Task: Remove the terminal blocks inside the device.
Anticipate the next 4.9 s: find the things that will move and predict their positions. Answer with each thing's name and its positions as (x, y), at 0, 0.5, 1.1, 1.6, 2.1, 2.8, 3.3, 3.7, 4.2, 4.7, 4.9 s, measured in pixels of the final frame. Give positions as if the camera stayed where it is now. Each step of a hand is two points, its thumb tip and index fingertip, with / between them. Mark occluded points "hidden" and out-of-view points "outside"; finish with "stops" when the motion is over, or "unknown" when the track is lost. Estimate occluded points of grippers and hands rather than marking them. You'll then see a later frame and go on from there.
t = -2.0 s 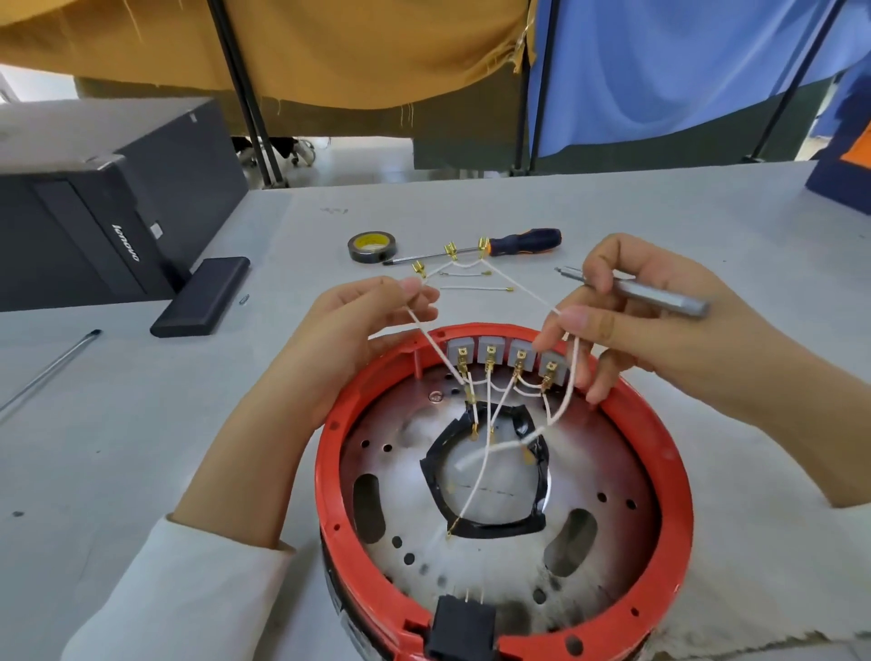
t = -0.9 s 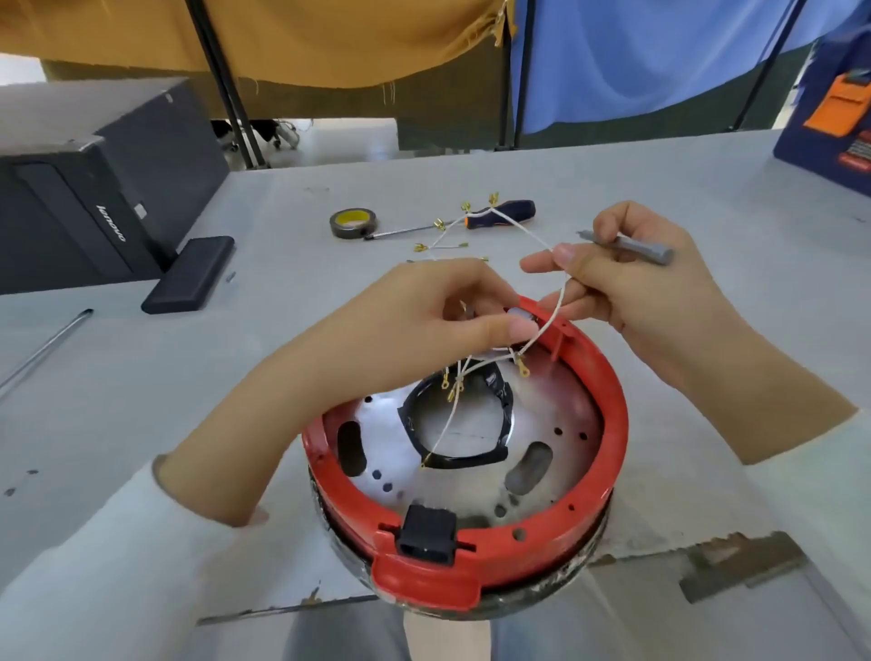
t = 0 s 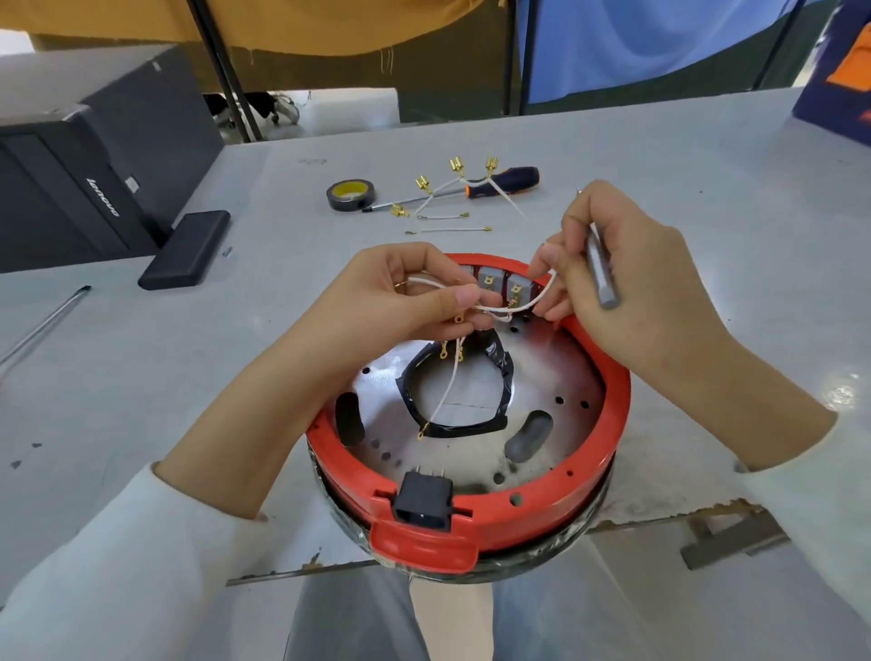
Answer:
slim silver precision screwdriver: (599, 266) (605, 231) (593, 158) (519, 194) (530, 158) (477, 213) (482, 215) (499, 201) (478, 214) (506, 197) (508, 197)
round cooker body with red rim: (467, 409) (467, 409) (467, 409) (483, 392) (478, 405) (482, 402) (481, 400) (483, 402) (469, 399) (465, 393) (463, 392)
white wire harness with four brass terminals: (517, 218) (507, 187) (481, 152) (445, 217) (436, 220) stops
left hand: (476, 297)/(470, 299) (469, 290)/(481, 289) (420, 248)/(438, 242) (421, 247)/(442, 249) (412, 256)/(433, 258) (403, 249)/(432, 258) (410, 251)/(437, 256) (415, 266)/(439, 251) (438, 255)/(449, 243) (428, 253)/(444, 248) (423, 253)/(441, 251)
right hand: (557, 253)/(564, 247) (533, 236)/(566, 227) (530, 183)/(563, 162) (491, 220)/(498, 206) (484, 150)/(478, 187) (443, 194)/(464, 216) (447, 191)/(472, 215) (467, 169)/(490, 208) (447, 180)/(469, 218) (462, 186)/(499, 199) (462, 183)/(505, 205)

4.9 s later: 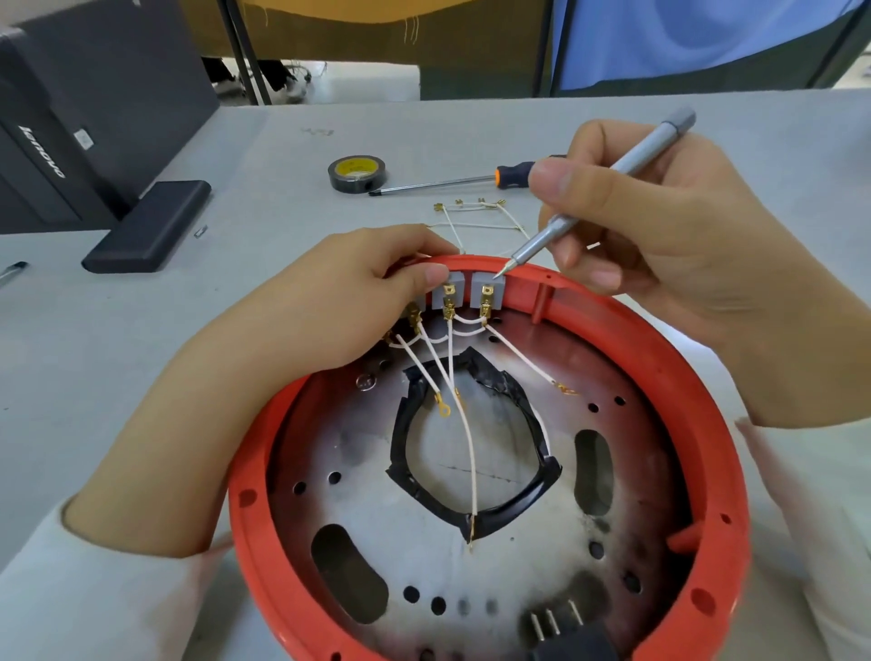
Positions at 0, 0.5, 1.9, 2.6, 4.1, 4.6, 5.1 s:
slim silver precision screwdriver: (596, 191) (562, 243) (546, 240) (543, 230) (551, 226) (548, 228) (535, 235)
round cooker body with red rim: (489, 466) (484, 461) (486, 461) (484, 461) (473, 453) stops
left hand: (444, 259)/(468, 258) (433, 255)/(456, 254) (438, 259)/(458, 256) (435, 257)/(457, 256) (470, 273)/(475, 269) (465, 279)/(451, 275) (465, 279)/(460, 277)
right hand: (524, 162)/(588, 203) (486, 236)/(547, 256) (474, 208)/(533, 251) (494, 188)/(540, 241) (506, 194)/(545, 235) (504, 196)/(543, 240) (483, 204)/(530, 245)

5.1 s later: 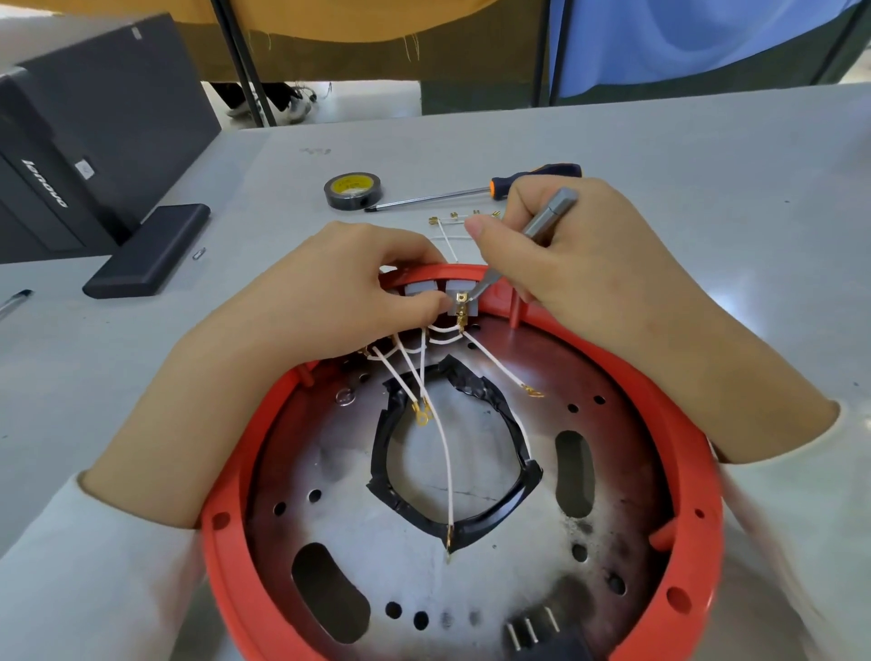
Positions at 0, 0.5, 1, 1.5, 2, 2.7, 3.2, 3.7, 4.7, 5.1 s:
slim silver precision screwdriver: (520, 247) (523, 241) (514, 237) (515, 236) (510, 236) (518, 233) (517, 234) (515, 236) (539, 234) (517, 231)
round cooker body with red rim: (463, 474) (464, 475) (462, 475) (466, 476) (464, 475) (467, 475) (469, 474) (468, 475) (476, 482) (497, 481)
left hand: (452, 293)/(449, 291) (455, 295)/(440, 296) (453, 295)/(443, 294) (456, 295)/(447, 291) (459, 294)/(445, 293) (456, 293)/(447, 290) (456, 293)/(440, 292) (454, 294)/(439, 295) (415, 286)/(435, 271) (444, 274)/(462, 273)
right hand: (466, 218)/(515, 257) (470, 187)/(517, 252) (474, 189)/(509, 256) (460, 195)/(512, 247) (467, 188)/(512, 249) (475, 185)/(518, 241) (474, 193)/(521, 248) (477, 198)/(516, 255) (487, 199)/(522, 254) (462, 202)/(513, 230)

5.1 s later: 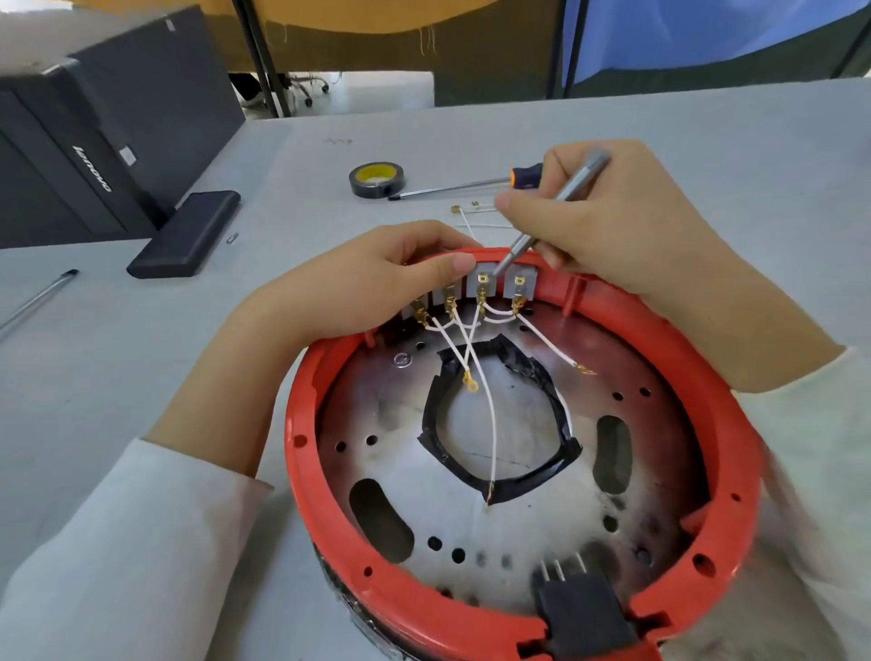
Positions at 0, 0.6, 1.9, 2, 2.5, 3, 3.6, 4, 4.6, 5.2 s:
slim silver precision screwdriver: (547, 215) (551, 226) (550, 221) (549, 220) (543, 220) (543, 215) (549, 281) (535, 313) (637, 217) (599, 180)
short white wire with two brass spade terminals: (475, 324) (475, 324) (475, 324) (475, 324) (475, 324) (475, 324) (475, 324) (489, 361) (524, 285) (486, 205)
right hand: (495, 188)/(543, 214) (498, 215)/(550, 235) (505, 195)/(548, 224) (506, 195)/(548, 225) (500, 199)/(544, 224) (502, 195)/(545, 224) (492, 331)/(501, 319) (510, 352)/(504, 323) (577, 287)/(594, 239) (509, 214)/(537, 188)

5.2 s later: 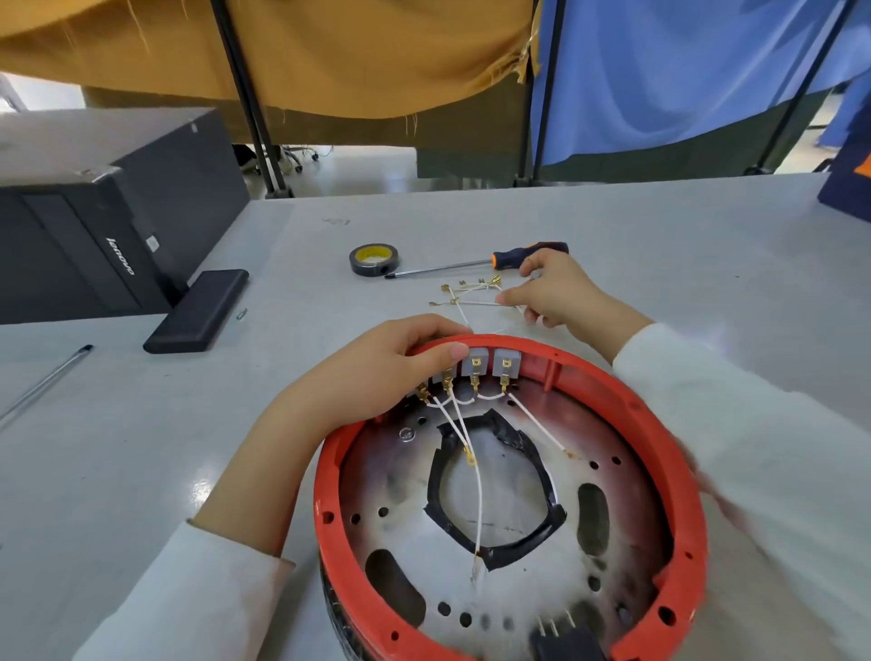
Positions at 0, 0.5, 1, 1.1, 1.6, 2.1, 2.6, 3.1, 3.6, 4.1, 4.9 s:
slim silver precision screwdriver: (567, 286) (551, 263) (548, 301) (556, 303) (503, 317) (524, 332) (517, 331) (519, 334) (522, 326) stops
round cooker body with red rim: (509, 511) (508, 513) (514, 518) (520, 521) (496, 526) stops
short white wire with two brass spade terminals: (474, 289) (458, 321) stops
left hand: (467, 343)/(481, 338) (467, 343)/(476, 330) (444, 334)/(461, 313) (461, 353)/(468, 337) (464, 352)/(479, 343) stops
right hand: (494, 297)/(516, 275) (512, 252)/(523, 268) (498, 289)/(512, 312) (507, 283)/(514, 314) (463, 269)/(469, 337) (464, 310)/(519, 334) (457, 306)/(503, 331) (470, 321)/(507, 338) (465, 318)/(501, 337) (463, 316)/(503, 329) (482, 316)/(525, 328)

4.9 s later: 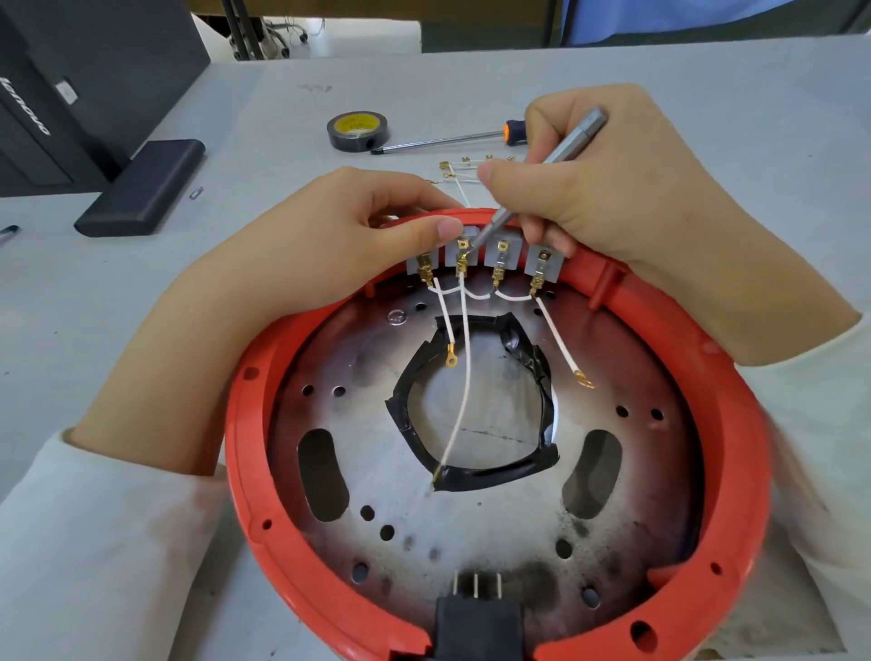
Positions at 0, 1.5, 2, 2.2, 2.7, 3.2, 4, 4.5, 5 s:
slim silver precision screwdriver: (536, 181) (537, 179) (536, 174) (536, 174) (534, 174) (524, 174) (558, 188) (511, 271) (574, 192)
long white wire with brass ring end: (468, 379) (468, 379) (468, 379) (468, 379) (468, 379) (468, 379) (468, 379) (425, 402) (460, 335)
right hand: (486, 171)/(545, 181) (487, 164)/(540, 181) (492, 171)/(534, 184) (492, 168)/(539, 178) (487, 163)/(529, 177) (481, 167)/(524, 184) (453, 192)/(434, 226) (471, 308)/(452, 304) (543, 221)/(529, 229)

